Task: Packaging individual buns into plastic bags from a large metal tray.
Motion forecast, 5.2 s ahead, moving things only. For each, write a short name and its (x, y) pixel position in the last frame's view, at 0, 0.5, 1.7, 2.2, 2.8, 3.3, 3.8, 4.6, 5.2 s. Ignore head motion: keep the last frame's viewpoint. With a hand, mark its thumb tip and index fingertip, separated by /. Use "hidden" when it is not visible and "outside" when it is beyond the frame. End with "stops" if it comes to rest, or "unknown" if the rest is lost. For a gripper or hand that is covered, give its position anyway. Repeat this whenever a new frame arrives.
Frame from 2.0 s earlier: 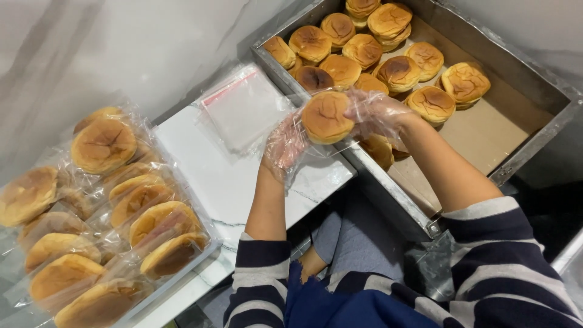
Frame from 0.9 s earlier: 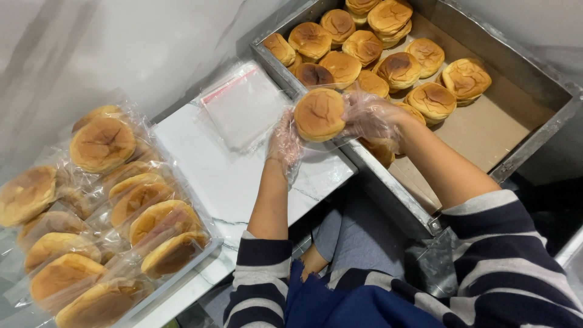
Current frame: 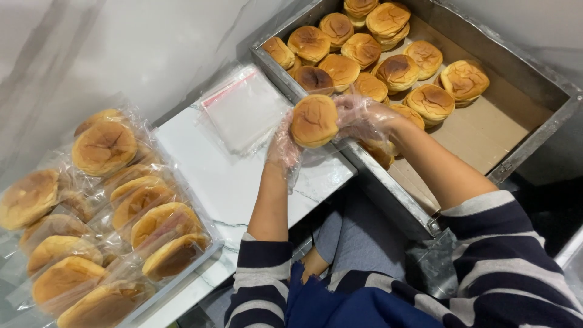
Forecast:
golden bun with a creased top: (314, 120) (288, 108) (291, 137) (290, 143) (290, 129) (288, 138) (287, 141) (284, 143) (226, 163)
clear plastic bag: (321, 122) (298, 100) (290, 131) (289, 138) (291, 120) (288, 131) (285, 134) (285, 140) (228, 156)
left hand: (290, 111)/(303, 108) (271, 107)/(275, 100) (259, 132)/(260, 131) (259, 139)/(255, 137) (261, 107)/(261, 109) (253, 131)/(251, 132) (253, 134)/(247, 135) (260, 140)/(261, 141) (182, 170)/(189, 171)
right hand: (340, 125)/(331, 103) (333, 102)/(333, 107) (326, 119)/(335, 122) (324, 126)/(325, 123) (341, 112)/(340, 107) (326, 117)/(322, 111) (323, 124)/(316, 118) (326, 119)/(322, 122) (255, 121)/(256, 132)

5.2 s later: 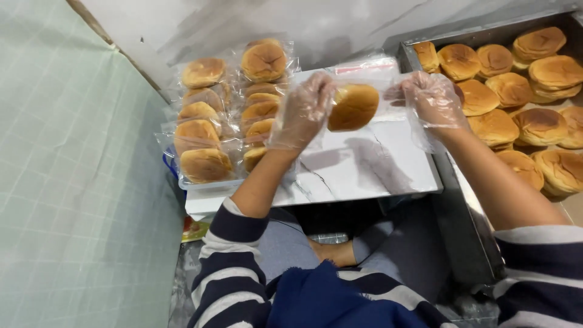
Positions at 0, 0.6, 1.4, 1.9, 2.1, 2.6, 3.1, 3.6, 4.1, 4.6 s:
golden bun with a creased top: (353, 108) (247, 82) (254, 84) stops
clear plastic bag: (357, 103) (247, 77) (255, 81) (260, 84) stops
clear plastic bag: hidden hidden hidden hidden hidden (368, 85) (374, 85) (448, 84) (467, 85) (450, 100)
left hand: (334, 85)/(335, 91) (213, 68)/(213, 73) (275, 49)/(273, 43) (328, 88)/(330, 85) (324, 89)/(321, 90) (335, 95)/(328, 94) (340, 83)/(341, 82) (412, 74)/(413, 75) (398, 84)/(418, 78) (403, 92)/(416, 89)
right hand: (400, 82)/(394, 92) (288, 54)/(286, 58) (352, 37)/(354, 57) (439, 72)/(433, 94) (422, 85)/(427, 94) (416, 91)/(423, 95) (422, 91)/(424, 94) (492, 82)/(490, 75) (481, 91)/(482, 91) (471, 102)/(469, 100)

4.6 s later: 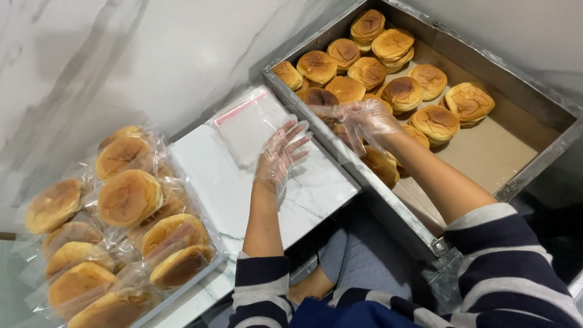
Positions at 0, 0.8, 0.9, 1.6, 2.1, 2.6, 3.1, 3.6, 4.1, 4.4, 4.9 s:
clear plastic bag: (326, 118) (326, 125) (324, 126) (321, 138) (320, 135) (322, 137) (323, 140) (323, 134) (324, 119) (331, 120) (332, 121)
left hand: (282, 133)/(293, 121) (285, 136)/(297, 124) (285, 136)/(296, 125) (285, 136)/(297, 125) (288, 136)/(299, 125) (288, 136)/(300, 125) (286, 136)/(298, 125) (287, 137)/(299, 125) (289, 138)/(303, 126) (288, 139)/(299, 127) (292, 141)/(305, 128)
right hand: (342, 119)/(339, 117) (339, 121)/(343, 123) (341, 122)/(346, 126) (351, 126)/(346, 123) (344, 125)/(349, 123) (348, 127)/(343, 124) (347, 133)/(343, 128) (344, 131)/(343, 128) (349, 118)/(341, 124) (352, 131)/(350, 122) (353, 117)/(336, 119)

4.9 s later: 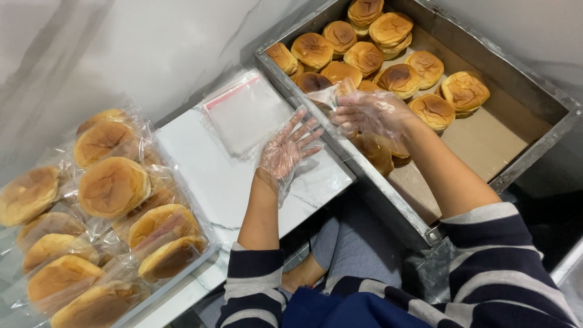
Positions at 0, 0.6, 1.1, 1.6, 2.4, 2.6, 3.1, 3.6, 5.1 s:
clear plastic bag: (330, 105) (325, 133) (328, 122) (328, 131) (322, 152) (320, 153) (319, 154) (330, 137) (292, 135)
left hand: (288, 125)/(302, 112) (288, 122)/(300, 108) (281, 123)/(293, 110) (287, 124)/(301, 111) (289, 125)/(308, 112) (273, 120)/(289, 103) (281, 122)/(295, 107) (281, 131)/(292, 130) (260, 124)/(264, 124)
right hand: (353, 101)/(335, 103) (351, 107)/(322, 110) (357, 113)/(331, 107) (347, 119)/(322, 111) (334, 109)/(309, 127) (338, 128)/(309, 125) (328, 116)/(315, 112) (348, 132)/(326, 100) (379, 97)/(364, 85)

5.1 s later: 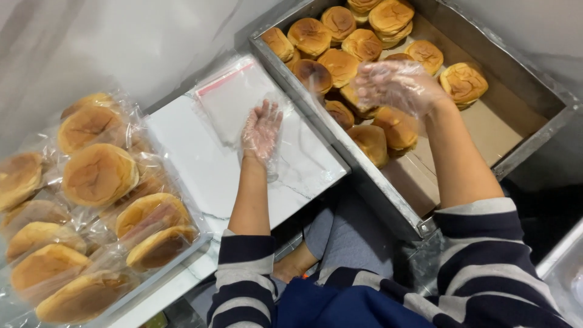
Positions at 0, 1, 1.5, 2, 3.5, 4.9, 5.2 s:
right hand: (376, 83)/(361, 71) (482, 84)/(502, 83) (500, 84)/(490, 91) (487, 71)/(486, 81) (447, 89)/(445, 100) (445, 74)/(453, 93) (453, 79)/(466, 90)

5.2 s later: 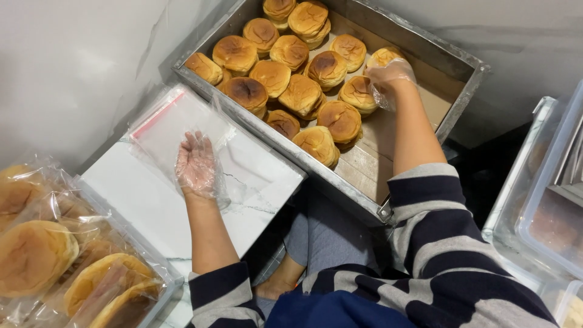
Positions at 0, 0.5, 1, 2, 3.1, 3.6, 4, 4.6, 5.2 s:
clear plastic bag: (218, 150) (217, 151) (218, 151) (218, 152) (218, 150) (221, 152) (230, 151) (243, 153) (243, 158)
golden bun with a cracked brown top: (359, 93) (359, 67) (362, 73) (347, 98) (359, 71) (281, 95) (263, 132) (254, 138) (246, 147)
left hand: (183, 147)/(184, 146) (183, 147)/(185, 146) (184, 147)/(186, 146) (185, 147)/(185, 147) (183, 148)/(185, 146) (188, 147)/(190, 145) (191, 145)/(197, 134) (214, 140)/(226, 130) (213, 139)/(235, 135)
right hand: (368, 72)/(383, 79) (355, 74)/(361, 62) (362, 73)/(365, 69) (351, 92)/(357, 86) (356, 75)/(370, 55) (291, 91)/(288, 74) (274, 124)/(270, 104) (272, 126)/(265, 119) (260, 133)/(257, 122)

